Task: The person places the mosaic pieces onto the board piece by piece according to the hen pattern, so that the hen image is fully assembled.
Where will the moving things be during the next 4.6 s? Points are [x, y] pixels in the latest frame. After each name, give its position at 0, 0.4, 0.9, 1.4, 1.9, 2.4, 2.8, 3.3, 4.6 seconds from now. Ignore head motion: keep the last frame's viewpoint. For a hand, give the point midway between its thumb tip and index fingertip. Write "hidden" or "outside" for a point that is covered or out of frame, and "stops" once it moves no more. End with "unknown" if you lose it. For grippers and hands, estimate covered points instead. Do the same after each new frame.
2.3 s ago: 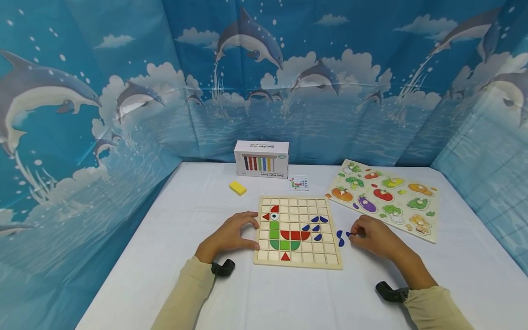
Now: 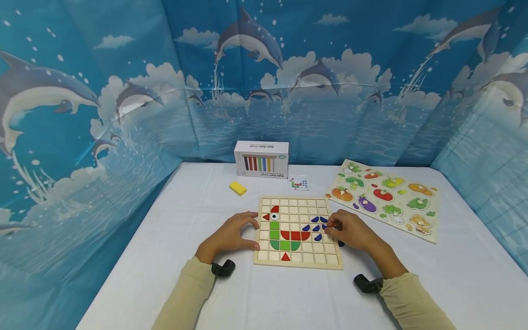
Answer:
blue semicircle mosaic piece: [339, 234] [339, 234] [342, 230] [344, 226] [347, 222] [346, 223] [339, 225] [330, 234] [327, 237]
right hand: [336, 229] [347, 233] [347, 232] [353, 227] [353, 224] [355, 228] [348, 229] [341, 237] [348, 244]

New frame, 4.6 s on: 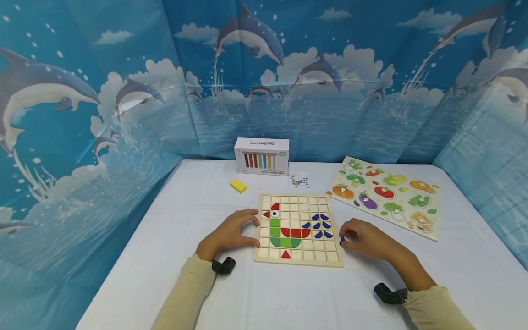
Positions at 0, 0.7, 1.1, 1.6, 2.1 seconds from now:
blue semicircle mosaic piece: [342, 240] [345, 235] [341, 234] [330, 242] hidden

